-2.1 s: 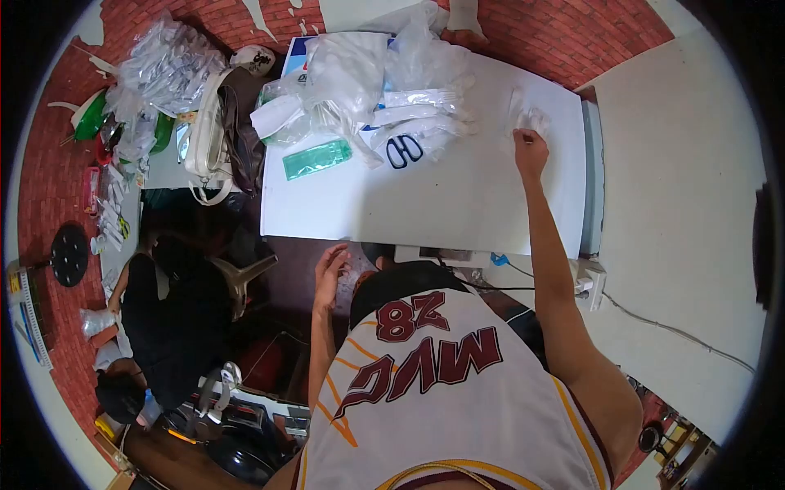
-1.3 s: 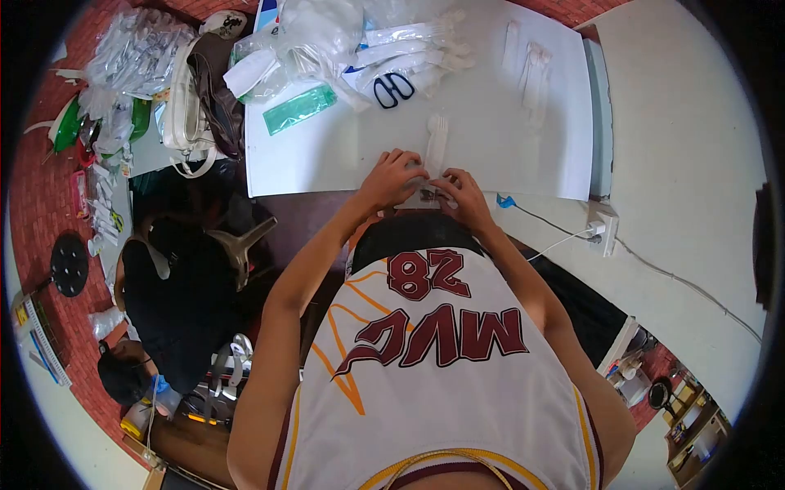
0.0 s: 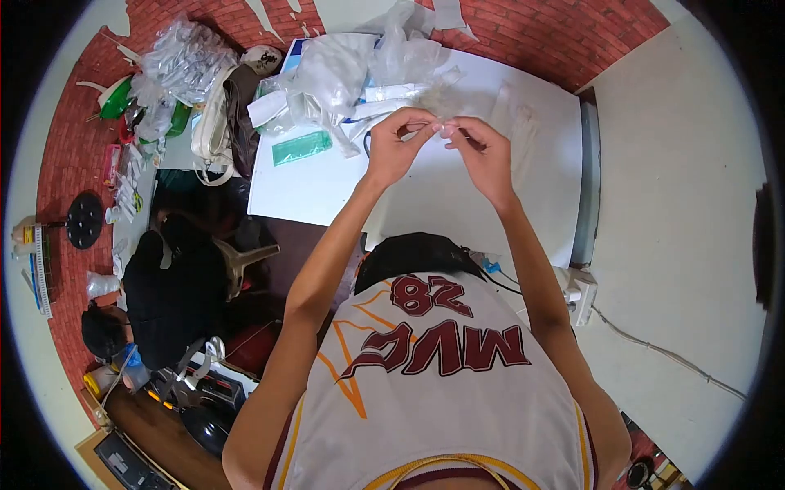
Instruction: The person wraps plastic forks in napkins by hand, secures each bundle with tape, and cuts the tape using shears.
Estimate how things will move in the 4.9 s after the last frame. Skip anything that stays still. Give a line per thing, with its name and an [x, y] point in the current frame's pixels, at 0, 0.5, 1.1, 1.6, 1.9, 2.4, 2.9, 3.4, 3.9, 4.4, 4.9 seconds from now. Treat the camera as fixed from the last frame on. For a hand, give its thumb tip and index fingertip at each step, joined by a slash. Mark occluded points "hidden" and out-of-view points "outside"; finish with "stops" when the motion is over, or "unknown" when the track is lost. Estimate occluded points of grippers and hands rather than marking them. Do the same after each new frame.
wrapped white plastic fork packet: [444, 131] [425, 178] [423, 180] [420, 172] [423, 172] [414, 176] [422, 173] stops
left hand: [435, 130]/[435, 123] [413, 212]/[412, 206] [405, 203]/[404, 198] [413, 213]/[409, 204] [416, 211]/[415, 200] [411, 212]/[409, 202] [414, 212]/[413, 199] [416, 209]/[415, 193] stops
right hand: [450, 134]/[446, 128] [429, 211]/[430, 208] [419, 204]/[428, 205] [417, 193]/[426, 189] [264, 212]/[261, 197] [247, 218]/[251, 213] [325, 184]/[326, 176] [427, 192]/[429, 186] [433, 178]/[437, 176] [422, 198]/[424, 191] [421, 198]/[426, 190]

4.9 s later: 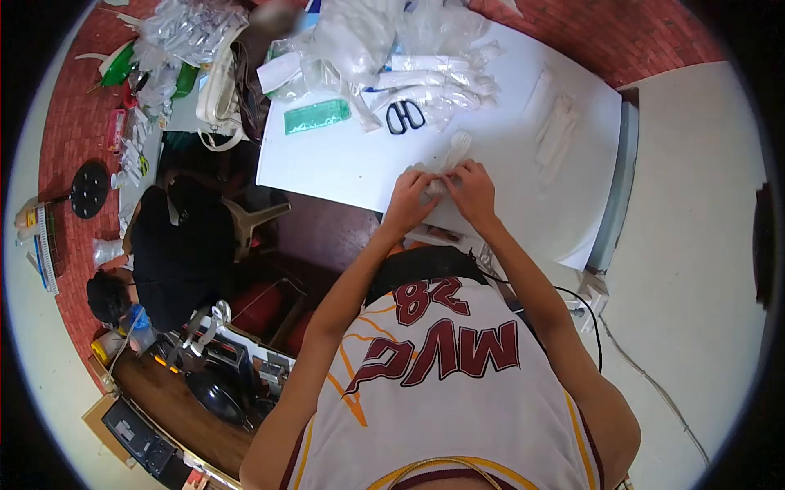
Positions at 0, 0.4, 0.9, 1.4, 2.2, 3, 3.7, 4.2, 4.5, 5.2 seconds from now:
wrapped white plastic fork packet: [451, 158] [437, 169] [420, 126] hidden hidden hidden hidden hidden hidden hidden
bunch of wrapped plastic forks: [432, 83] [432, 83] [432, 83] [432, 83] [458, 72] [302, 126] [458, 67] [387, 71] stops
small roll of clear tape: hidden hidden hidden hidden hidden [407, 80] [482, 193] [381, 144] [290, 126] [185, 136]
left hand: [436, 198]/[437, 176] [405, 193]/[403, 177] [342, 187]/[343, 179] [412, 138]/[418, 118] [442, 85]/[453, 58] [320, 139]/[298, 117] [448, 78]/[467, 53] [368, 126]/[389, 125] [287, 152]/[290, 102] [212, 153]/[176, 119]
right hand: [444, 182]/[451, 174] [430, 179]/[452, 175] [422, 129]/[427, 141] [454, 203]/[453, 202] [522, 153]/[516, 152] [440, 83]/[438, 75] [468, 182]/[478, 176] [379, 155]/[396, 129] [304, 146]/[316, 101] [195, 150]/[204, 143]

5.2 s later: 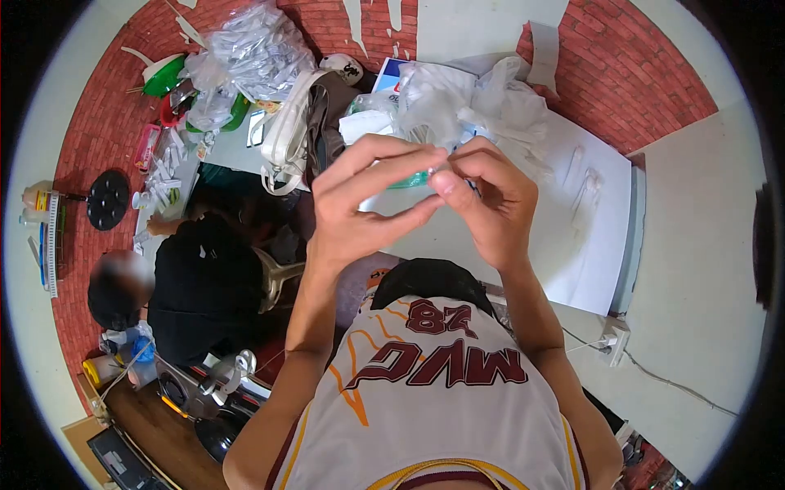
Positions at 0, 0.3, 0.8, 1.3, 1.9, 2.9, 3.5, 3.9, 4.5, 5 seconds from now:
small roll of clear tape: [445, 167] [461, 176] [444, 197] [427, 195] [425, 192] [445, 198] [450, 217] [453, 200] [460, 194] [459, 188]
left hand: [431, 191]/[437, 146] [449, 186]/[453, 143] [435, 219]/[432, 193] [424, 220]/[415, 192] [431, 221]/[408, 157] [449, 239]/[427, 154] [443, 231]/[437, 176] [450, 229]/[436, 161] [454, 224]/[445, 172] [455, 217]/[451, 165]
right hand: [433, 183]/[438, 179] [458, 185]/[455, 186] [443, 203]/[437, 202] [431, 192]/[417, 199] [430, 205]/[420, 205] [441, 220]/[438, 211] [448, 223]/[447, 218] [446, 229]/[447, 213] [453, 218]/[453, 208] [450, 218]/[452, 199]

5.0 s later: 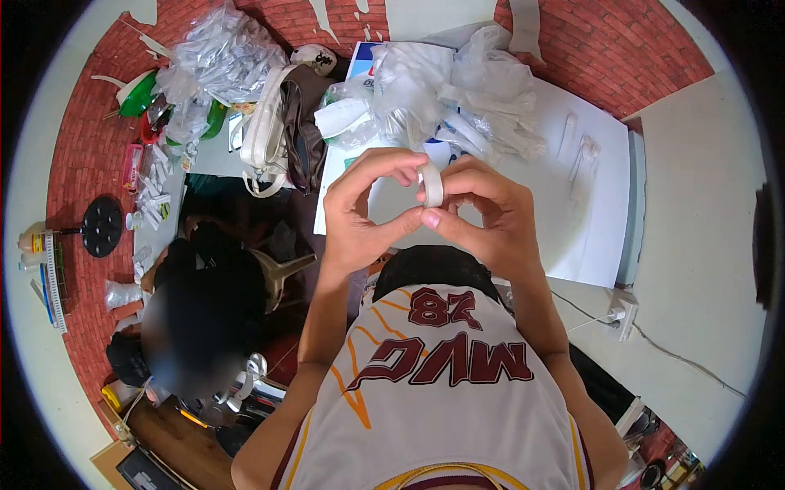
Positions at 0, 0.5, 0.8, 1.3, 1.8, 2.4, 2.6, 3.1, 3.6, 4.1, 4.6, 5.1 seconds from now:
small roll of clear tape: [430, 185] [434, 194] [430, 188] [434, 196] [439, 204] [439, 196] [443, 205] [452, 200] [462, 195] [464, 199] stops
left hand: [432, 215]/[420, 158] [425, 214]/[429, 181] [432, 223]/[426, 163] [429, 217]/[433, 173] [434, 211]/[440, 183] [432, 209]/[441, 172] [435, 224]/[446, 178] [443, 219]/[452, 183] [450, 204]/[456, 174] [444, 198]/[463, 180] stops
right hand: [424, 219]/[425, 197] [424, 220]/[431, 211] [422, 221]/[424, 203] [429, 225]/[428, 210] [442, 208]/[434, 203] [434, 223]/[431, 205] [442, 219]/[436, 208] [449, 221]/[445, 212] [468, 209]/[454, 208] [476, 203]/[458, 208] [476, 206]/[455, 214] [472, 208]/[462, 218]

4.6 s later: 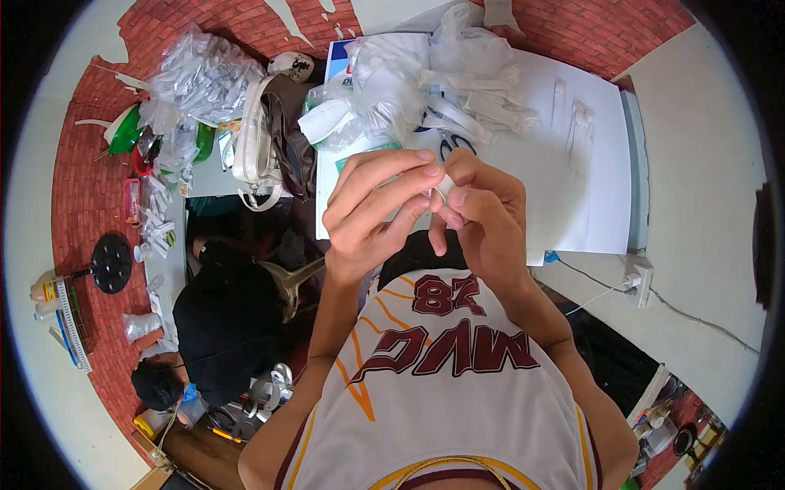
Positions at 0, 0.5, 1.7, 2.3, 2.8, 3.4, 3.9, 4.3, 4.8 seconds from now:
small roll of clear tape: [442, 190] [446, 192] [436, 198] [427, 199] [406, 199] [462, 258] [465, 310] [426, 319] [369, 285]
left hand: [426, 191]/[434, 170] [432, 194]/[438, 172] [422, 195]/[424, 176] [411, 195]/[415, 173] [409, 207]/[396, 177] [466, 271]/[465, 235] [477, 311]/[465, 300] [437, 312]/[428, 307] [374, 280]/[374, 280]
right hand: [458, 195]/[438, 207] [454, 198]/[445, 210] [432, 207]/[427, 214] [432, 204]/[420, 209] [430, 216]/[413, 208] [490, 253]/[488, 244] [486, 304]/[484, 298] [447, 303]/[445, 298] [375, 251]/[377, 245]

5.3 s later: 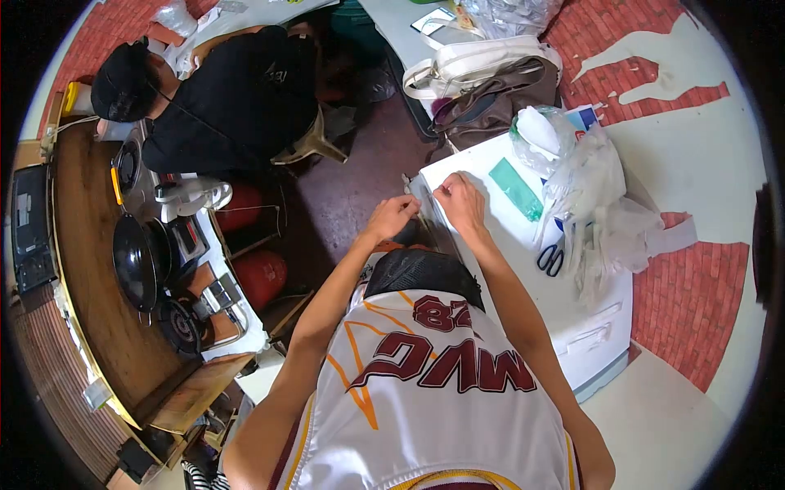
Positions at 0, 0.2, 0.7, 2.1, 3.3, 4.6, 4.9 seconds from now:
small roll of clear tape: [408, 208] [410, 206] [408, 213] [410, 210] [432, 238] [428, 244] [423, 235]
dark-handled shears: [554, 255] [554, 255] [554, 255] [447, 250] [506, 250] stops
left hand: [418, 203]/[417, 209] [417, 203]/[416, 210] [418, 202]/[418, 212] [418, 200]/[416, 214] [447, 238]/[445, 240] [440, 232]/[440, 242] [431, 222]/[432, 232]
right hand: [439, 190]/[448, 187] [447, 185]/[456, 174] [454, 188]/[465, 182] [441, 253]/[447, 258] [462, 245]/[461, 238] [461, 222]/[464, 220] [452, 211]/[457, 209]

